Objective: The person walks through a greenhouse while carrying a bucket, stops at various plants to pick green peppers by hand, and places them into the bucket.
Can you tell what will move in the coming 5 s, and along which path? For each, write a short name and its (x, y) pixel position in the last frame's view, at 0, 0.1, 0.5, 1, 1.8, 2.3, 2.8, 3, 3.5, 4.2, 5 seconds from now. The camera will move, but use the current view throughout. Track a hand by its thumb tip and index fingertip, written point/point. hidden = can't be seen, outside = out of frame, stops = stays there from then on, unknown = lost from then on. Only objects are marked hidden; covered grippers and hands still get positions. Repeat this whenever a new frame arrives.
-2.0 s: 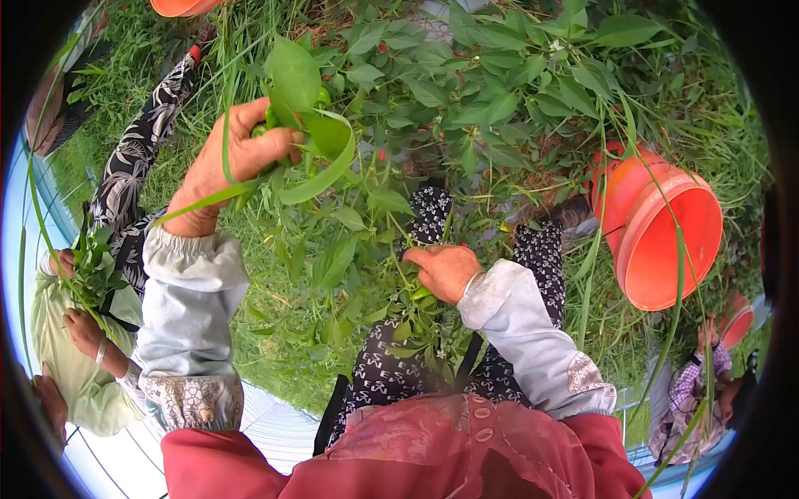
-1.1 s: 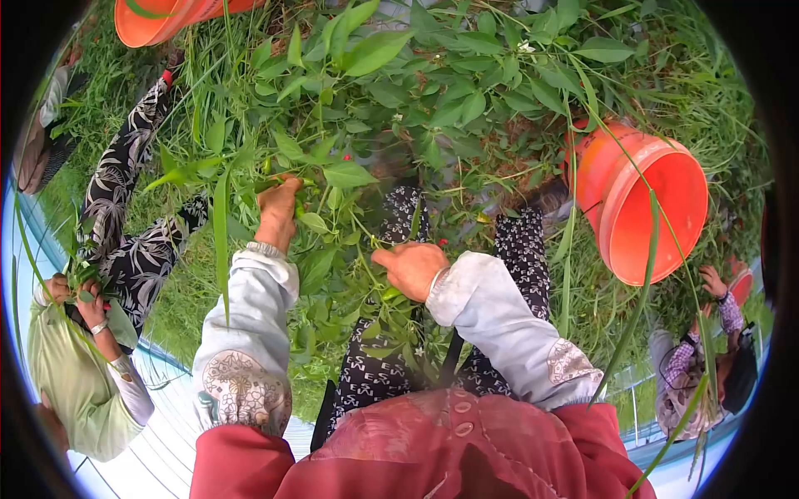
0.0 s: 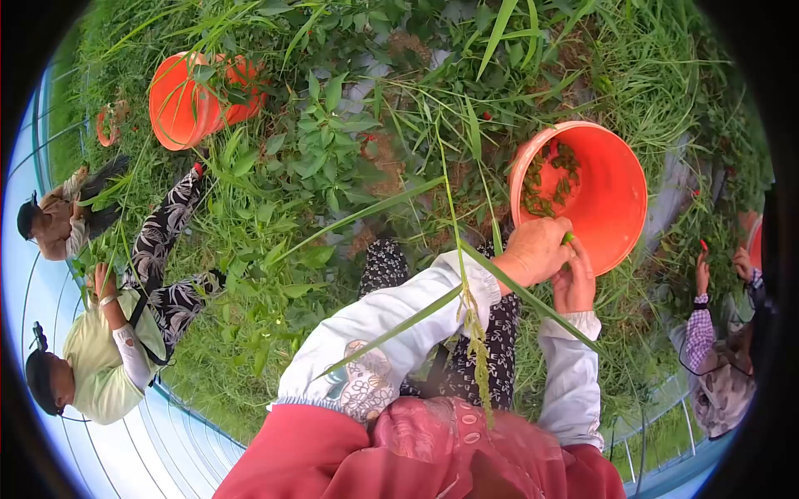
leafy pepper plant: (272, 281) (272, 281) (298, 299) (320, 312) (309, 283) (320, 287) (321, 282) (319, 286) (324, 274) (316, 272) (313, 275)
handful of green peppers: (566, 237) (584, 232) hidden hidden hidden hidden hidden hidden hidden hidden hidden
handful of green peppers: hidden hidden hidden hidden hidden hidden hidden hidden hidden (294, 165) (274, 161)
left hand: (565, 251)/(562, 233) (585, 239)/(581, 211) (410, 133)/(402, 120) (307, 247)/(304, 237) (322, 241)/(320, 231) (331, 265)/(316, 239) (321, 248)/(317, 242) (297, 185)/(299, 182) (303, 184)/(301, 180) (301, 182)/(300, 178) (279, 163)/(273, 157)
right hand: (573, 255)/(571, 236) (593, 253)/(595, 235) (552, 246)/(549, 235) (416, 218)/(412, 204) (339, 258)/(319, 253) (347, 249)/(335, 232) (350, 266)/(329, 254) (349, 270)/(331, 262) (348, 261)/(331, 253) (349, 258)/(332, 250) (355, 261)/(336, 253)

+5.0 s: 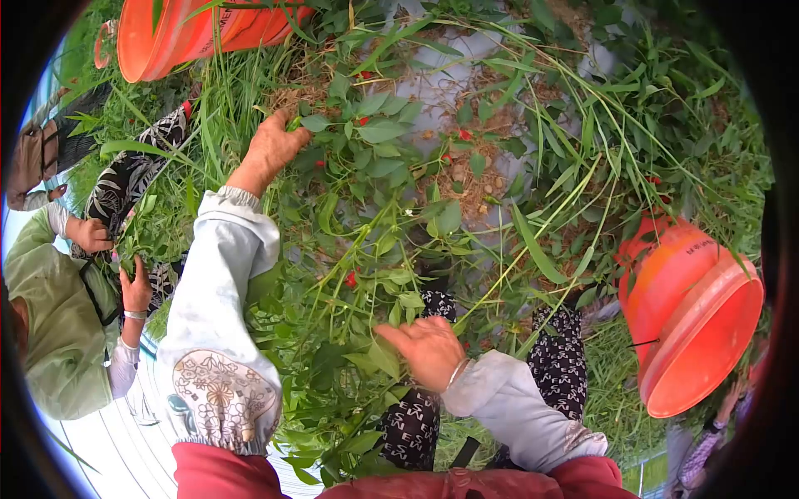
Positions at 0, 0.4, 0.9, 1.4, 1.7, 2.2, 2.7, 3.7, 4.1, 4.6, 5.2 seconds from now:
leafy pepper plant: (337, 343) (353, 333) (346, 330) (352, 330) (356, 330) (334, 332) (332, 335) (359, 340) (375, 346) (389, 369) (410, 402)
handful of green peppers: (293, 124) hidden hidden hidden hidden (311, 137) (314, 172) (351, 184) (442, 225) (732, 386) (516, 280)
left hand: (302, 130)/(293, 114) (344, 110)/(348, 103) (333, 158)/(330, 146) (338, 169)/(337, 150) (340, 158)/(332, 145) (313, 144)/(314, 133) (324, 177)/(328, 167) (365, 203)/(360, 186) (438, 246)/(452, 227) (719, 406)/(728, 386) (518, 301)/(520, 280)
right hand: (414, 348)/(385, 328) (415, 347)/(387, 327) (409, 344)/(383, 324) (410, 345)/(383, 326) (414, 349)/(385, 328) (410, 345)/(384, 327) (412, 347)/(384, 328) (417, 355)/(391, 334) (418, 357)/(398, 338) (414, 357)/(409, 338) (485, 309)/(453, 299)

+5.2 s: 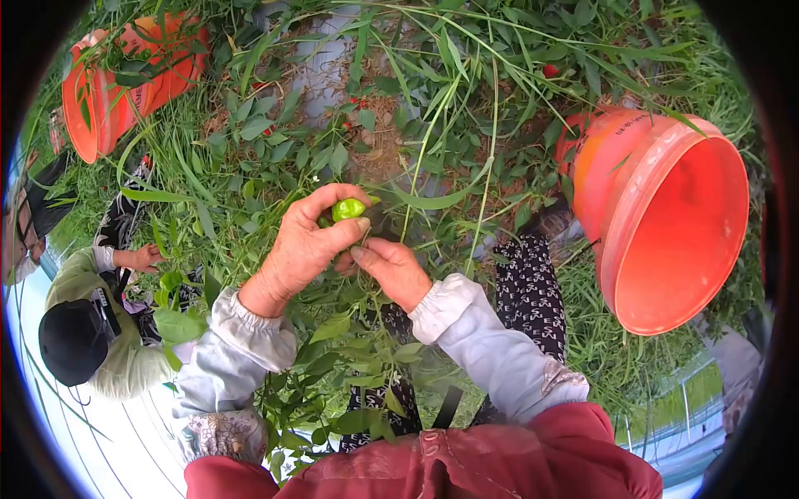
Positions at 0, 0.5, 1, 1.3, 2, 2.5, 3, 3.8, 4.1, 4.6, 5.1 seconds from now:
leafy pepper plant: (318, 343) (248, 300) (242, 313) (289, 330) (288, 308) (288, 301) (284, 293) (298, 285) (280, 289) (281, 288) (299, 290)
handful of green peppers: (348, 210) (614, 234) hidden hidden hidden hidden hidden hidden hidden hidden hidden
small red peppers: hidden hidden hidden hidden (237, 173) (242, 175) (207, 181) (224, 141) (231, 126) (226, 186) (266, 166)
left hand: (364, 228)/(367, 210) (599, 284)/(636, 255) (697, 273)/(696, 255) (252, 146)/(254, 149) (222, 175)/(220, 175) (245, 181)/(240, 176) (216, 185)/(212, 186) (264, 127)/(258, 127) (245, 125)/(243, 129) (239, 167)/(234, 166) (272, 140)/(272, 140)
right hand: (362, 247)/(343, 246) (376, 250)/(359, 252) (349, 286)/(344, 293) (349, 295)/(361, 295) stops

